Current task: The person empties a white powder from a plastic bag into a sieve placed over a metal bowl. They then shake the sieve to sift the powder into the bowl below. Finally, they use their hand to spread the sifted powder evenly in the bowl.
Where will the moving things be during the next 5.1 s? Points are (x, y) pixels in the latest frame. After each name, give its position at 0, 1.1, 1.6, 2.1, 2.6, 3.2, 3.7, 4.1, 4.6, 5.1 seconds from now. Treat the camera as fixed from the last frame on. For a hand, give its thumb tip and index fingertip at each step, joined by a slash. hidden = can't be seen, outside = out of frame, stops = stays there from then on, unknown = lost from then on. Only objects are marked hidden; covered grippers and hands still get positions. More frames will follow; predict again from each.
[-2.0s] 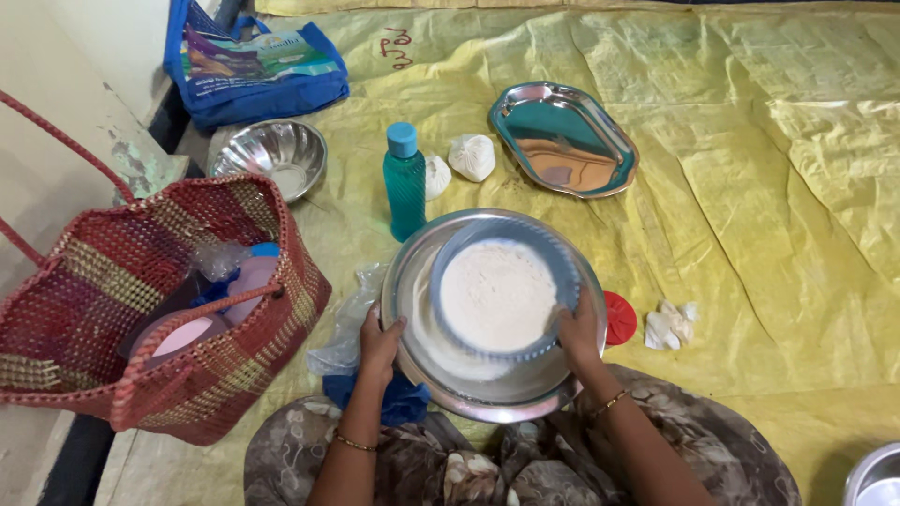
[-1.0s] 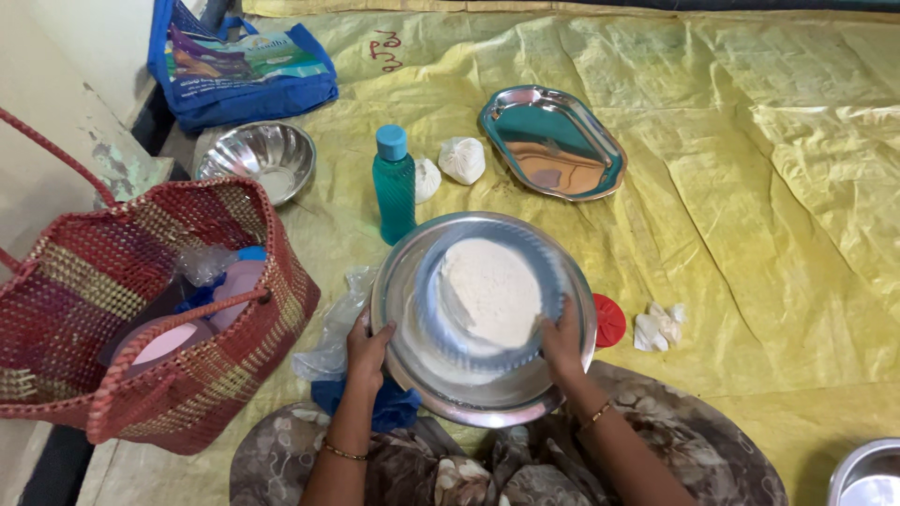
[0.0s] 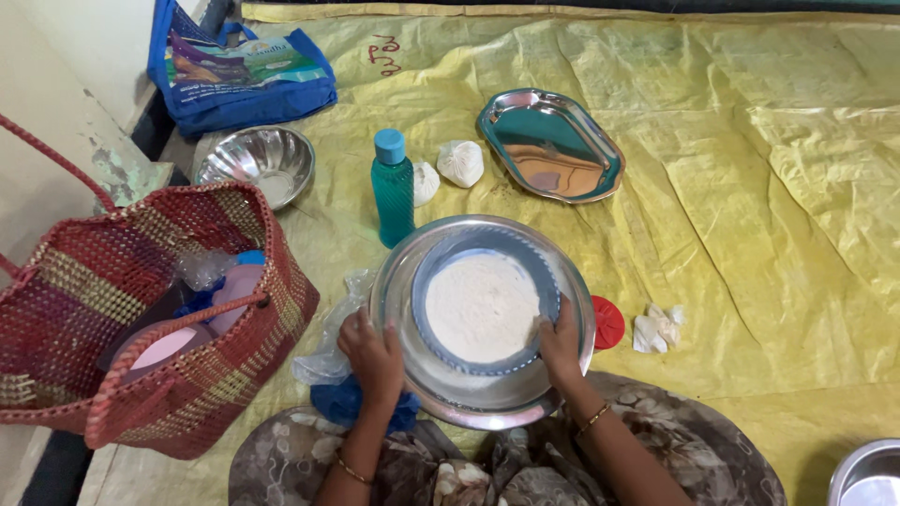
blue plastic sieve: (485, 301) (477, 314) (480, 307) (502, 283) (496, 289) (509, 272) (505, 280) (523, 268) (521, 272) (497, 294)
left hand: (391, 322)/(363, 305) (413, 317)/(396, 292) (406, 318)/(385, 299) (407, 324)/(388, 303) (406, 326)/(392, 305) (407, 327)/(394, 306) (407, 325)/(396, 305) (410, 327)/(399, 305) (418, 330)/(406, 307) (418, 330)/(405, 306)
right hand: (543, 318)/(557, 286) (540, 313)/(549, 283) (546, 316)/(556, 286) (558, 314)/(570, 287) (553, 320)/(573, 286) (559, 313)/(573, 285) (557, 313)/(575, 278) (566, 316)/(592, 295) (563, 321)/(582, 293) (550, 322)/(574, 288)

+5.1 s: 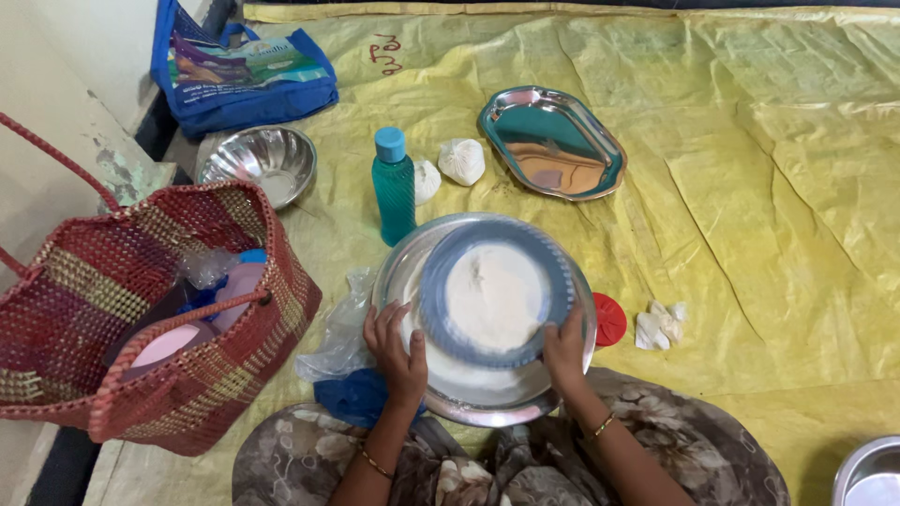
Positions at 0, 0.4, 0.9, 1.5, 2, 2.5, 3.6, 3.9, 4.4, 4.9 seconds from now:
blue plastic sieve: (498, 294) (488, 289) (502, 282) (481, 300) (481, 303) (474, 306) (504, 274) (479, 303) (491, 295) (485, 302)
left hand: (420, 330)/(407, 307) (430, 327)/(407, 296) (403, 305)/(382, 292) (408, 310)/(392, 297) (412, 315)/(391, 292) (419, 325)/(397, 300) (395, 308)/(381, 290) (390, 314)/(390, 294) (406, 308)/(391, 290) (387, 319)/(391, 298)
right hand: (552, 322)/(576, 287) (537, 327)/(551, 301) (548, 330)/(572, 302) (536, 331)/(558, 302) (542, 323)/(552, 292) (530, 335)/(543, 306) (548, 320)/(566, 286) (533, 336)/(557, 305) (547, 322)/(565, 287) (538, 340)/(570, 313)

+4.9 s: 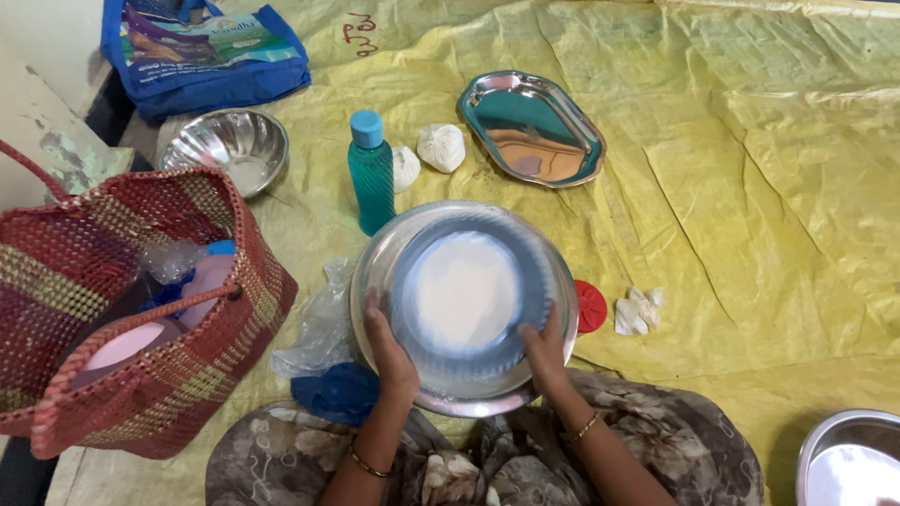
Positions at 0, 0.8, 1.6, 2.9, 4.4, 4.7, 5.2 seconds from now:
blue plastic sieve: (470, 294) (485, 277) (477, 284) (481, 287) (473, 287) (496, 273) (459, 283)
left hand: (370, 312)/(373, 289) (385, 303)/(379, 281) (359, 311)/(366, 290) (376, 309)/(369, 285) (371, 310)/(358, 290) (372, 311)/(361, 291) (392, 307)/(379, 285)
right hand: (522, 331)/(553, 304) (534, 321)/(551, 289) (523, 332)/(543, 302) (526, 335)/(543, 303) (519, 338)/(551, 306) (522, 333)/(546, 305) (519, 309)/(532, 281)

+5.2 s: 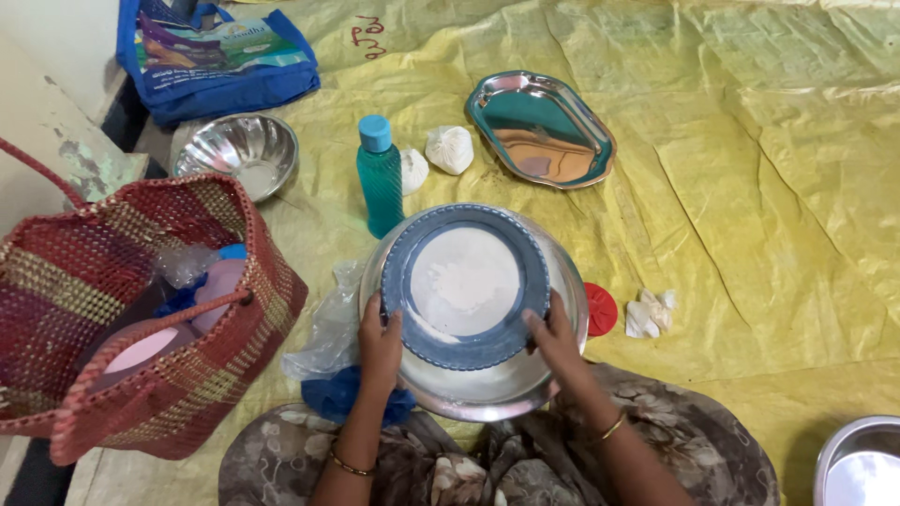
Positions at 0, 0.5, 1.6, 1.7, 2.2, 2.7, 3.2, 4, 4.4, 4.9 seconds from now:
blue plastic sieve: (465, 287) (435, 180) (456, 99) (456, 94) (510, 12) (768, 223) (637, 230) (395, 242) (377, 253) (382, 251)
left hand: (398, 311)/(386, 288) (347, 281)/(344, 265) (565, 306)/(559, 284) (561, 304)/(556, 284) (517, 307)/(498, 287) (462, 290)/(449, 283) (412, 254)/(390, 238) (359, 285)/(344, 269) (336, 294)/(331, 282) (341, 294)/(310, 275)
right hand: (525, 312)/(538, 284) (508, 214)/(507, 172) (498, 105)/(490, 81) (501, 109)/(494, 82) (578, 99)/(613, 50) (771, 288)/(796, 290) (655, 282)/(665, 277) (549, 266)/(589, 252) (483, 221)/(503, 200) (489, 243)/(483, 219)

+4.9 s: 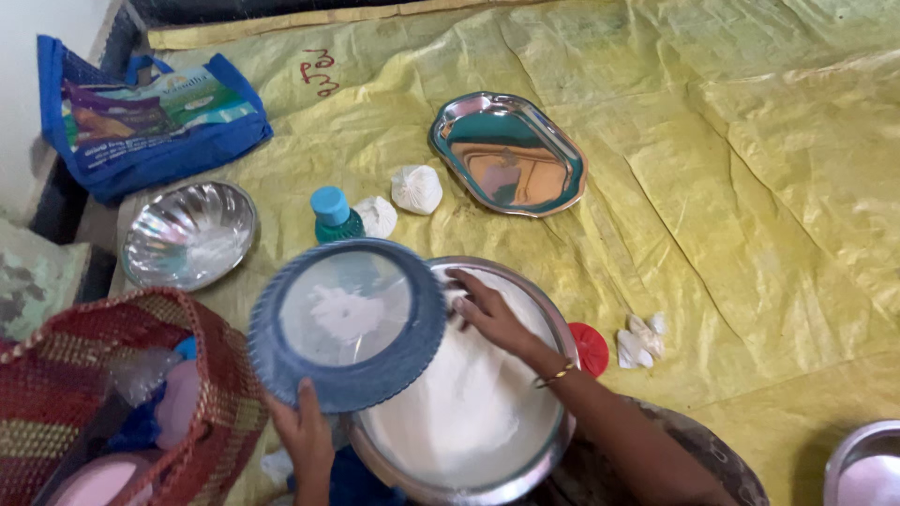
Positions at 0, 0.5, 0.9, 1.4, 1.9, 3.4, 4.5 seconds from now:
blue plastic sieve: (347, 325) (427, 356) (425, 361) (419, 360) (441, 336) outside hidden
large steel mixing bowl: (458, 379) (458, 379) (458, 379) (458, 379) (458, 379) (412, 362) (448, 341)
left hand: (307, 382)/(273, 363) (352, 399)/(336, 386) (380, 396)/(382, 389) (380, 381)/(386, 384) (389, 364)/(380, 360) (355, 345)/(354, 331) (328, 377)/(331, 372)
right hand: (459, 302)/(452, 274) (509, 353)/(504, 350) (513, 363)/(513, 332) (505, 371)/(510, 335) (529, 353)/(535, 326) outside (551, 272)/(555, 269)

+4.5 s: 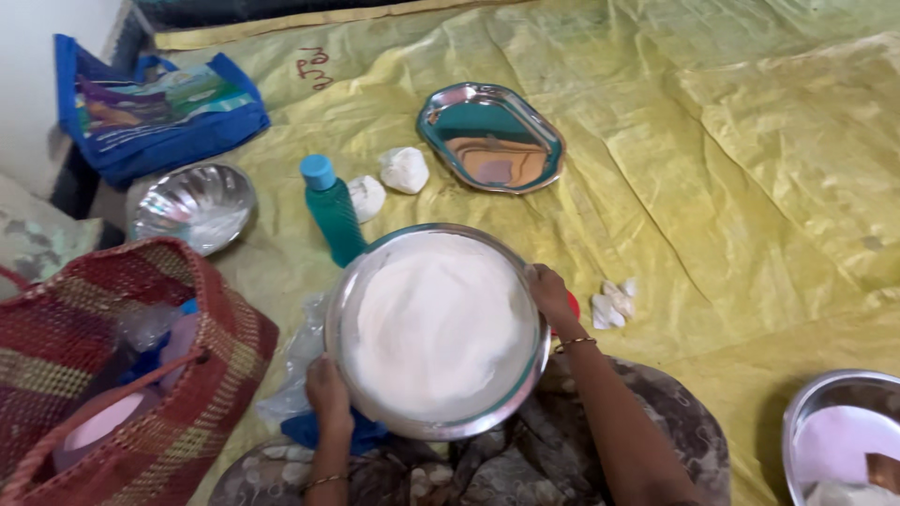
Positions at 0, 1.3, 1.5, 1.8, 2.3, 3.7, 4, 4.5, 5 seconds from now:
large steel mixing bowl: (437, 332) (433, 351) (438, 348) (443, 350) (439, 347) (428, 348) (432, 350) (433, 343) (430, 339)
left hand: (324, 356)/(328, 354) (348, 368)/(324, 350) (352, 367)/(328, 350) (356, 366)/(333, 347) (312, 357)/(342, 338) (336, 358)/(332, 341) (338, 357)/(335, 342) (352, 362)/(333, 339) (351, 363)/(329, 339)
right hand: (529, 265)/(535, 265) (483, 300)/(513, 274) (457, 272)/(481, 242) (372, 309)/(372, 265) (368, 290)/(368, 265) (356, 443)/(368, 402) (484, 413)/(480, 409) (482, 374)/(472, 375) (429, 356)/(411, 352)

